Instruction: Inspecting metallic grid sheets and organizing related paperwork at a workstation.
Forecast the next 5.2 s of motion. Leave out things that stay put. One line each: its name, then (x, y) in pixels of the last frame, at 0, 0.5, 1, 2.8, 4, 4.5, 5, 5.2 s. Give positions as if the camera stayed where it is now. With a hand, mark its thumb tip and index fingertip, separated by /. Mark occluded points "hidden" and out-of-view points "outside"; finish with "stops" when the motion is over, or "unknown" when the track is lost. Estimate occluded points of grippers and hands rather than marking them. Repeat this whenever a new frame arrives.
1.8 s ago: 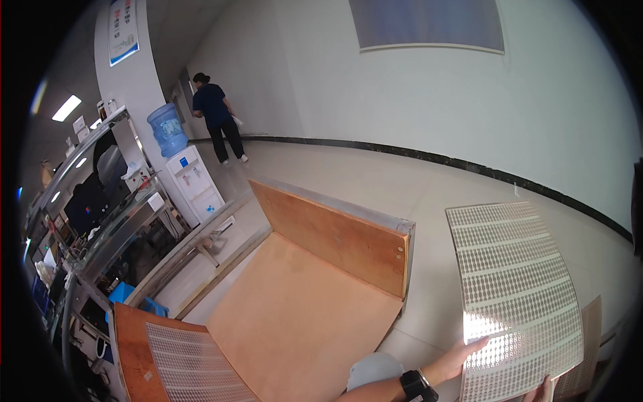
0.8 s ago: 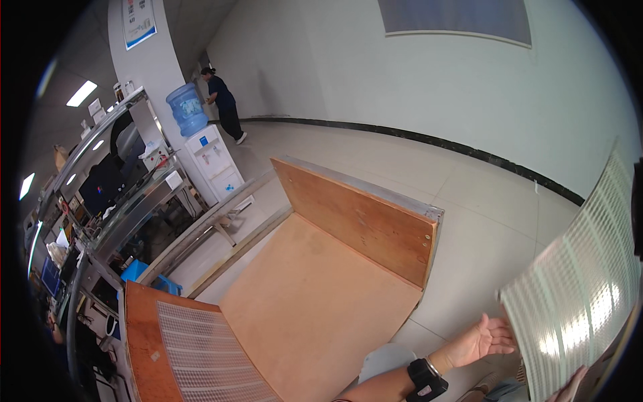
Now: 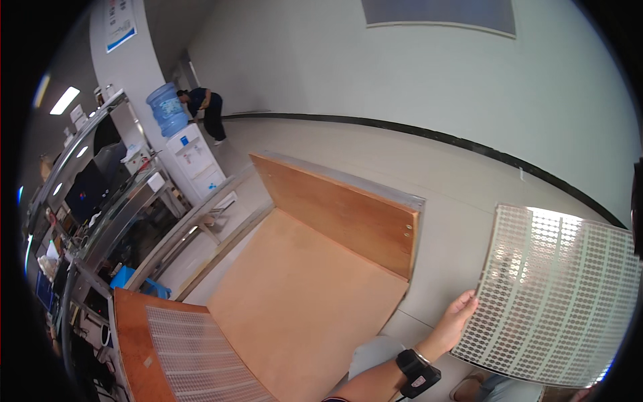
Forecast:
metallic grid sheet: (551, 296) (563, 296) (597, 295) hidden (546, 366) (574, 373) outside (263, 392)
white pen: hidden hidden hidden hidden (561, 369) (558, 372) (493, 363) (405, 363)
left hand: (474, 300)/(484, 294) (468, 297)/(477, 291) (460, 289)/(467, 290) (443, 322)/(457, 290) (371, 371)/(354, 326) (321, 353)/(321, 328) (233, 360)/(222, 347) (245, 388)/(224, 363)

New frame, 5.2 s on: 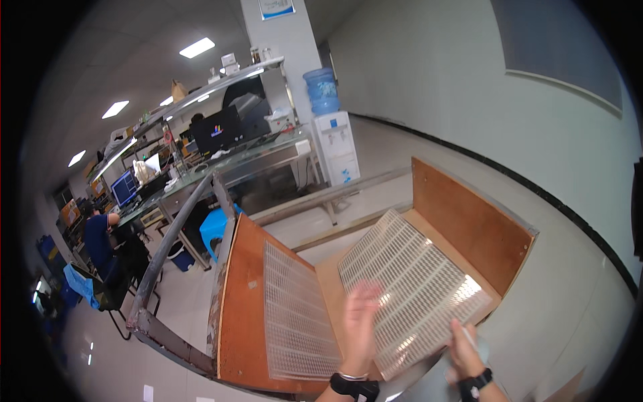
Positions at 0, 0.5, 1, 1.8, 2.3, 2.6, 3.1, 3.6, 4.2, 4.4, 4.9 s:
metallic grid sheet: (410, 289) (309, 315) (338, 301) stops
white pen: (469, 340) (355, 388) (536, 366) hidden hidden hidden hidden hidden hidden hidden hidden
left hand: (372, 301)/(363, 281) (488, 379)/(504, 374) (524, 351)/(531, 353) (520, 334)/(523, 336) (518, 341)/(522, 342) (518, 342)/(522, 343) (518, 346)/(522, 347) (517, 347)/(521, 348) (521, 345)/(525, 346) (524, 340)/(528, 341) (519, 333)/(525, 319)
right hand: (454, 320)/(449, 314) (338, 384)/(329, 366) (533, 350)/(526, 342) unknown

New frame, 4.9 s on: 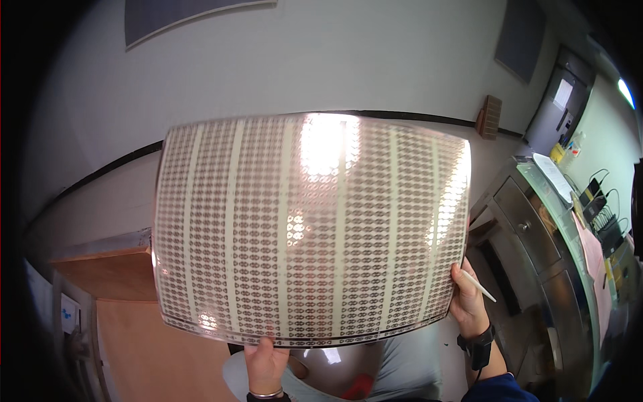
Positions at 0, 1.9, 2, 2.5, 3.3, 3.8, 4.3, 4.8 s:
metallic grid sheet: (311, 229) (324, 346) (322, 345) (321, 343) (320, 343) (328, 336) (326, 339) (295, 286)
metallic grid sheet: hidden (314, 344) (313, 343) (311, 348) (310, 349) (327, 346) (353, 362) (387, 380)
metallic grid sheet: hidden (444, 258) (445, 253) (445, 254) (459, 264) stops
white pen: (476, 283) (474, 261) (473, 258) (477, 267) (458, 310) (472, 322) (476, 314) (468, 316)
left hand: (264, 339)/(253, 306) outside outside outside/(213, 397) (206, 393)/(210, 384) (205, 387)/(208, 382) (187, 395)/(188, 385) outside/(272, 369)
right hand: (457, 262)/(446, 246) (477, 251)/(476, 245) (479, 250)/(478, 242) (469, 257)/(471, 243) (442, 305)/(435, 301) (456, 311)/(449, 291) (456, 304)/(443, 287) (448, 291)/(432, 273)

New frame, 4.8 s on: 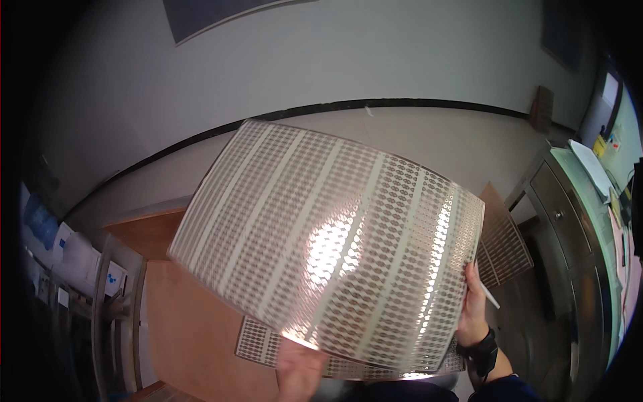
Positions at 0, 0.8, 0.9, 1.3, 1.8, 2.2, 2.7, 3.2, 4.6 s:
metallic grid sheet: (332, 246) (293, 256) (294, 258) (301, 259) (300, 263) (293, 268) (293, 271) (284, 278) (359, 276)
white pen: (487, 293) (467, 292) (465, 295) (462, 307) (456, 311) (453, 301) (453, 302) (442, 322) (524, 276)
left hand: (301, 350)/(296, 317) (254, 345)/(264, 330) (249, 346)/(260, 330) (238, 347)/(249, 331) (231, 349)/(244, 335) (240, 346)/(258, 328) (239, 345)/(259, 327) (220, 348)/(239, 331) (226, 339)/(233, 327)
right hand: (469, 264)/(458, 246) (448, 277)/(440, 258) (446, 279)/(441, 262) (443, 290)/(436, 276) (435, 294)/(426, 282) (432, 289)/(426, 275) (432, 289)/(426, 275) (409, 321)/(396, 303) (505, 258)/(491, 246)

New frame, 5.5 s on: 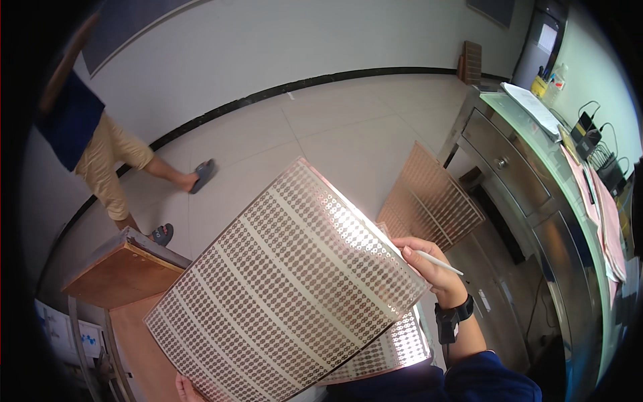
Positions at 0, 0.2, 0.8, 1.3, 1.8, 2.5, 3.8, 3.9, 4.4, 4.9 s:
metallic grid sheet: (286, 291) (285, 283) (260, 272) (270, 333) (234, 311) (212, 267) (215, 269) (216, 269) (200, 281) (194, 288)
white pen: (437, 261) (437, 262) (439, 247) (451, 243) (425, 247) (373, 253) (365, 263) (364, 264) (373, 262) (400, 261)
left hand: (183, 381)/(187, 372) (190, 381)/(188, 370) (176, 387)/(165, 377) (148, 380)/(157, 367) (178, 380)/(179, 353) (223, 355)/(217, 337) (406, 335)/(386, 318) (405, 335)/(385, 319) (365, 344)/(349, 315) (283, 348)/(279, 330)
right hand: (404, 250)/(388, 248) (404, 253)/(392, 248) (412, 238)/(408, 232) (421, 226)/(409, 214) (386, 234)/(371, 222) (338, 242)/(324, 232) (335, 249)/(325, 239) (335, 250)/(326, 239) (338, 249)/(325, 242) (362, 253)/(339, 248)

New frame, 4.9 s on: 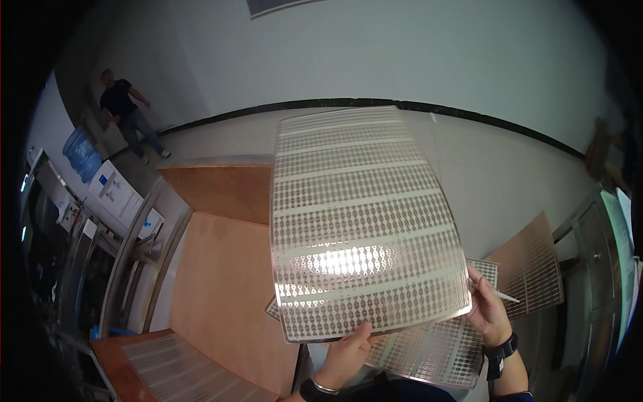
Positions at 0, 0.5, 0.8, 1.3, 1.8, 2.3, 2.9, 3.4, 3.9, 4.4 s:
metallic grid sheet: (362, 226) (427, 239) (416, 241) (385, 258) (348, 232) (286, 364) (210, 352) (195, 392) stops
metallic grid sheet: (422, 347) (422, 347) (422, 347) (422, 347) (422, 347) (422, 347) (422, 347) (422, 277) (418, 222) (474, 157)
white pen: (502, 295) (532, 283) (523, 286) (557, 256) (553, 235) (538, 219) (447, 274) (404, 292) (474, 239) (554, 244)
left hand: (367, 325)/(372, 308) (322, 305)/(327, 291) (329, 307)/(340, 296) (257, 304)/(262, 292) (201, 293)/(204, 283) (180, 318)/(188, 298) (331, 394)/(339, 385) (333, 384)/(339, 375) (331, 370)/(336, 362) (339, 313)/(348, 306)
right hand: (481, 275)/(460, 263) (521, 259)/(514, 242) (513, 269)/(506, 254) (547, 227)/(533, 217) (536, 215)/(528, 208) (497, 200)/(478, 197) (261, 346)/(271, 347) (399, 294)/(393, 279) (467, 229)/(462, 221) (544, 213)/(539, 200)

